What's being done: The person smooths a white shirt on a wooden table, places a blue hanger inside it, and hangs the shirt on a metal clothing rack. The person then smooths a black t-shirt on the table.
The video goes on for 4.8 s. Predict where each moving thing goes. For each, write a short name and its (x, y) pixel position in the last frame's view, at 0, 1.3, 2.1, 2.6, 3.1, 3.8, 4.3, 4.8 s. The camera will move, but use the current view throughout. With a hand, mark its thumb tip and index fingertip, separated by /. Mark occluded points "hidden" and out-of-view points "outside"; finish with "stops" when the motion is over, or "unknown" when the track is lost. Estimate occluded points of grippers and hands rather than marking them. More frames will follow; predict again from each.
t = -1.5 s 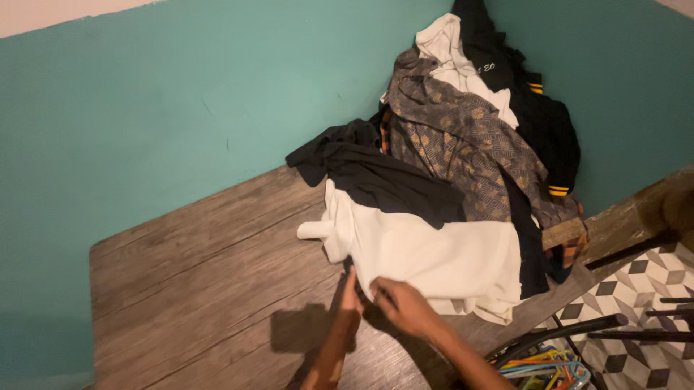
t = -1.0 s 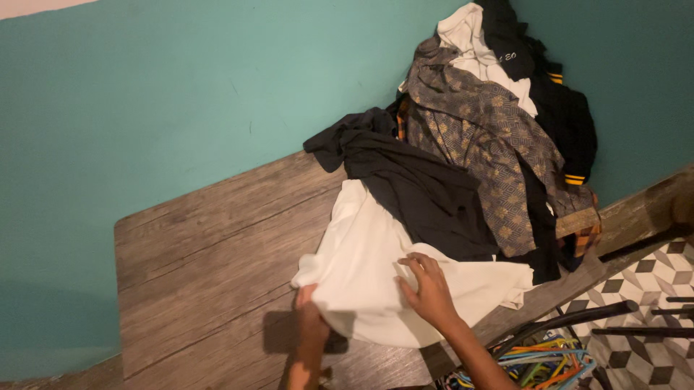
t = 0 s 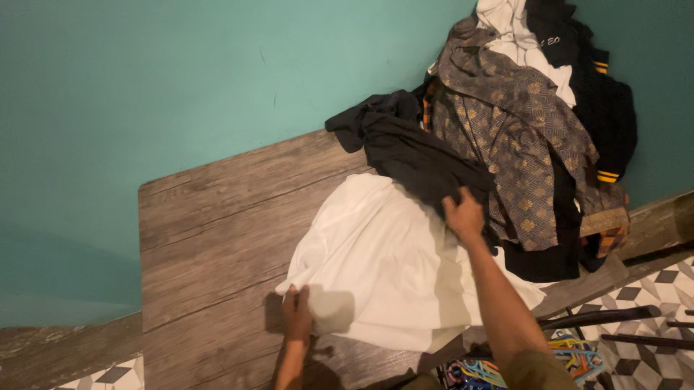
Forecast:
white button-up shirt: (385, 265) (332, 306) (320, 324) (336, 349) (347, 373) outside outside outside
black t-shirt: (418, 160) (429, 208) stops
left hand: (305, 287)/(306, 285) (241, 333)/(245, 323) outside/(254, 371) outside outside outside outside outside
right hand: (447, 197)/(462, 185) (372, 305)/(370, 288) (340, 389)/(341, 362) (327, 388)/(334, 347) outside outside outside outside

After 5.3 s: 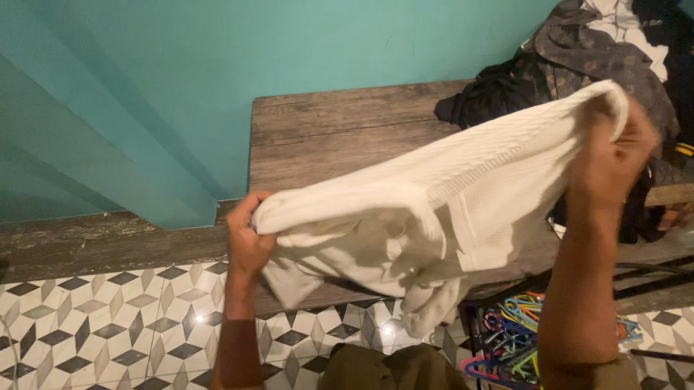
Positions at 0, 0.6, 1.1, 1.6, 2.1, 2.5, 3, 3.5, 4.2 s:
white button-up shirt: (434, 222) (368, 266) (388, 284) (365, 258) (369, 259) (368, 268) (363, 268) (361, 273) (360, 247)
left hand: (281, 217)/(278, 202) (302, 290)/(303, 270) (251, 273)/(253, 259) (252, 222)/(247, 213) (275, 230)/(261, 251) (259, 225)/(261, 229) (274, 224)/(276, 230) (277, 236)/(266, 239) (278, 194)/(269, 197)
right hand: (600, 99)/(579, 118) (471, 216)/(471, 219) (526, 208)/(515, 210) (497, 186)/(492, 188) (479, 202)/(484, 210) (480, 231)/(482, 232) (464, 224)/(466, 222) (456, 249)/(453, 237) (452, 197)/(455, 192)

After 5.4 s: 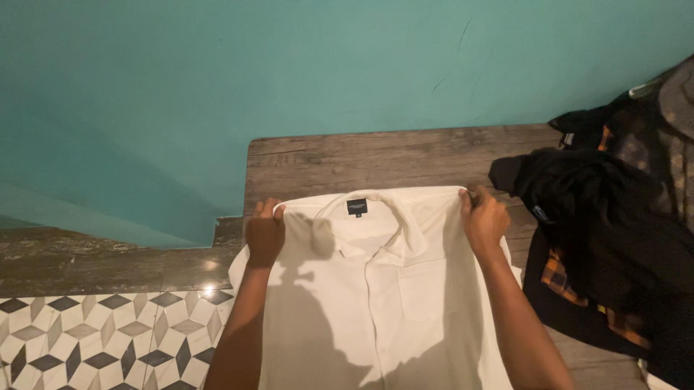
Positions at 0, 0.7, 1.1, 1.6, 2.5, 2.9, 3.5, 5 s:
white button-up shirt: (371, 298) (370, 278) (369, 271) (369, 268) (366, 270) (366, 278) (368, 321) (384, 336)
left hand: (282, 204)/(279, 204) (298, 198)/(285, 187) (332, 199)/(315, 193) (346, 180)/(345, 181) (341, 230)/(326, 208) (332, 337)/(308, 313) (320, 389)/(294, 364) outside
right hand: (463, 192)/(471, 192) (423, 205)/(435, 185) (394, 203)/(409, 196) (382, 181)/(384, 181) (360, 221)/(368, 193) (391, 326)/(397, 293) outside/(409, 358) outside

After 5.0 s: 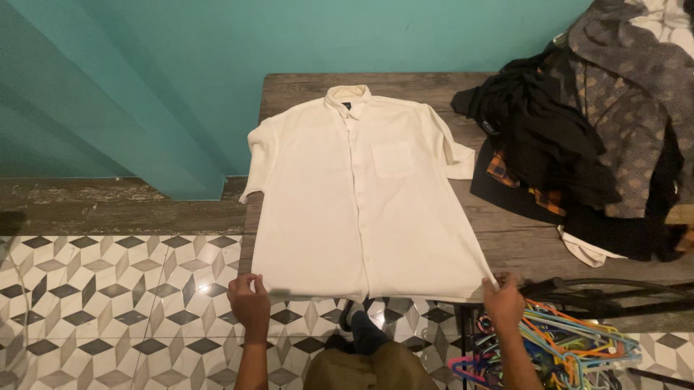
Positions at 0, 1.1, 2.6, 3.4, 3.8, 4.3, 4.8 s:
white button-up shirt: (360, 200) (354, 190) (348, 168) (355, 168) (354, 174) (349, 172) (346, 163)
left hand: (259, 276)/(254, 277) (329, 254)/(311, 234) (314, 143)/(301, 122) (299, 164)/(291, 157) (266, 165)/(262, 172) (256, 145)/(253, 148) (251, 126)/(250, 131)
right hand: (484, 278)/(502, 278) (385, 255)/(390, 233) (339, 130)/(343, 111) (323, 162)/(331, 144) (320, 172)/(326, 154) stops

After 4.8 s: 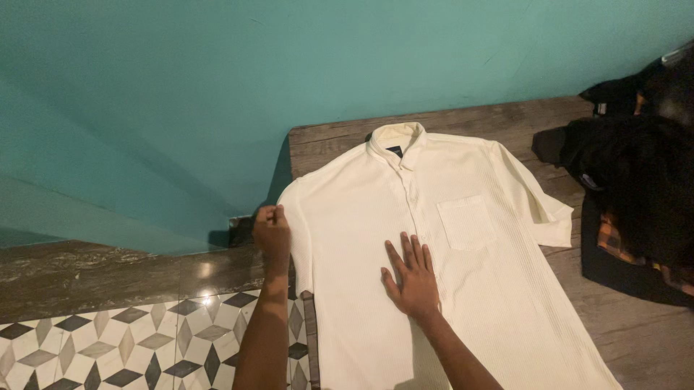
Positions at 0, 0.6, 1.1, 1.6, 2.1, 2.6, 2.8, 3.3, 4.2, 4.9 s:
white button-up shirt: (421, 258) (426, 259) (424, 264) (423, 262) (423, 250) (419, 247) (420, 244) (425, 243) (424, 245) (433, 257)
left hand: (281, 206)/(280, 209) (332, 214)/(307, 188) (376, 262)/(355, 236) (438, 241)/(415, 216) (458, 227)/(440, 204) (456, 228)/(436, 204) (457, 227)/(438, 203) (456, 226)/(436, 202) (454, 227)/(434, 205) (446, 297)/(428, 274)
right hand: (385, 271)/(390, 242) (385, 270)/(390, 240) (387, 265)/(391, 240) (461, 235)/(468, 212) (473, 184)/(477, 161) (481, 170)/(481, 145) (493, 165)/(491, 146) (538, 189)/(556, 170) (484, 222)/(492, 191) (486, 257)/(492, 227)

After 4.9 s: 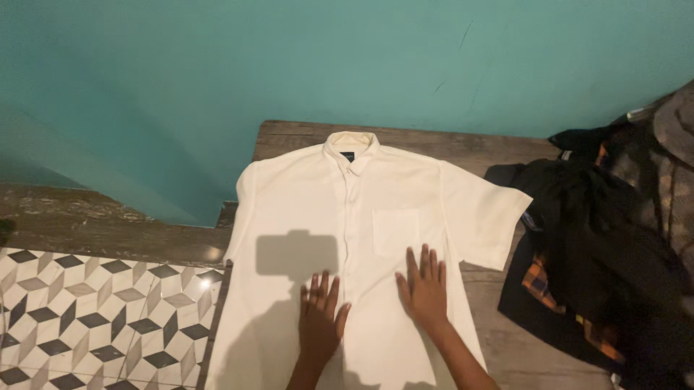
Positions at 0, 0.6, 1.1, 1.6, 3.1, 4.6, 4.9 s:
white button-up shirt: (347, 265) (348, 296) (339, 304) (335, 313) (342, 324) stops
left hand: (348, 305)/(335, 279) outside/(314, 354) outside/(308, 377) outside/(305, 379) outside outside outside
right hand: (398, 277)/(412, 250) (378, 377)/(393, 345) outside/(393, 374) outside/(390, 379) outside outside outside

